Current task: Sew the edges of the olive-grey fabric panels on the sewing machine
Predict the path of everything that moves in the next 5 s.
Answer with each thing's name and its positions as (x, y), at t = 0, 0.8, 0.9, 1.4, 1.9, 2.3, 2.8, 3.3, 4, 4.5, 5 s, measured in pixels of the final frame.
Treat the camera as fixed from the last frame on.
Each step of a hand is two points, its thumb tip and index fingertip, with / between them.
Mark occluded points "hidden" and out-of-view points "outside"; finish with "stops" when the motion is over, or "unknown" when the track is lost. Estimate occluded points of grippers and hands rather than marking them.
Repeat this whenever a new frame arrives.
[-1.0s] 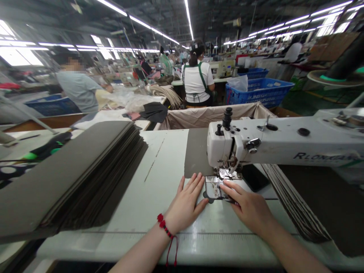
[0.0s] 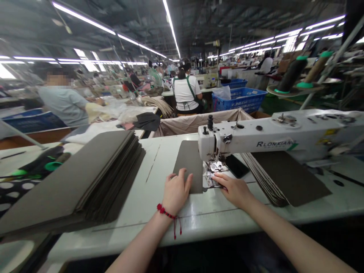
olive-grey fabric panel: (189, 165) (188, 212) (188, 211) (188, 210) (188, 209) (190, 210) (185, 207) (205, 226) (151, 185) (83, 164) (77, 170)
small dark thread snips: hidden (239, 245) (240, 240) (249, 230) (247, 227) (267, 220) (254, 218) (274, 209) (282, 210) (256, 267) (239, 227)
left hand: (192, 179)/(189, 169) (182, 212)/(189, 201) (184, 211)/(191, 200) (190, 216)/(192, 200) (191, 218)/(192, 199) (192, 222)/(193, 199) (169, 232)/(183, 221) (158, 226)/(156, 225) (104, 202)/(108, 195) (71, 197)/(78, 184) (111, 200)/(111, 186)
right hand: (225, 187)/(212, 177) (241, 251)/(241, 257) (240, 248)/(240, 254) (251, 236)/(252, 243) (246, 230)/(247, 238) (259, 225)/(260, 227) (252, 224)/(241, 210) (258, 213)/(254, 213) (263, 211)/(264, 214) (247, 271)/outside (239, 226)/(227, 212)

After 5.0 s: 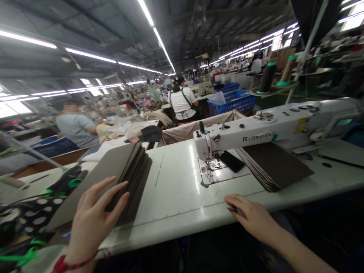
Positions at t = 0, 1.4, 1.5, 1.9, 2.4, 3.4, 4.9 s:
olive-grey fabric panel: hidden (212, 248) (230, 238) (196, 207) (201, 211) (205, 200) (198, 174)
small dark thread snips: (235, 210) (221, 241) (234, 212) hidden hidden hidden hidden
left hand: (131, 195)/(130, 184) (202, 220)/(207, 212) (206, 244)/(214, 236) (171, 205)/(187, 194) (201, 196)/(202, 181) (202, 186)/(204, 174) (202, 186)/(204, 175)
right hand: (235, 209)/(224, 199) (222, 243)/(214, 242) (230, 222)/(223, 222) (238, 252)/(232, 261) (218, 183)/(211, 174) stops

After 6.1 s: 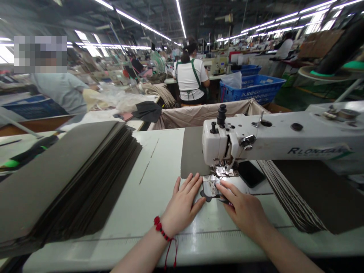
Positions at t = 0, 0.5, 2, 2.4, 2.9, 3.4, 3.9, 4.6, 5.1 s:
olive-grey fabric panel: (193, 150) (193, 150) (194, 150) (180, 204) (182, 235) (203, 233) (203, 233) (205, 241) (205, 240)
small dark thread snips: hidden hidden hidden hidden outside (272, 270) (270, 268) outside (273, 267)
left hand: (204, 198)/(205, 179) (205, 198)/(205, 179) (205, 199)/(203, 178) (182, 197)/(181, 181) (170, 243)/(193, 228) (200, 242)/(214, 229) (201, 242)/(214, 229) (173, 224)/(184, 210) outside/(161, 260)
right hand: (229, 201)/(218, 185) (230, 201)/(218, 185) (228, 201)/(218, 186) (231, 203)/(219, 187) outside outside outside outside (273, 271)/(258, 247)

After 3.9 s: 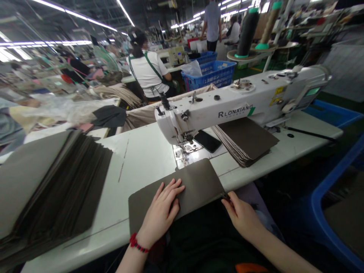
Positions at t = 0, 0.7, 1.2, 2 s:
olive-grey fabric panel: (177, 194) (176, 196) (178, 197) (188, 224)
small dark thread snips: (226, 197) (248, 197) (224, 193) (243, 171)
left hand: (176, 200)/(185, 189) (148, 194)/(156, 182) (137, 242)/(145, 221) (131, 218)/(135, 209)
right hand: (225, 202)/(226, 203) (242, 203)/(249, 202) (224, 196)/(215, 187) (230, 177)/(231, 180)

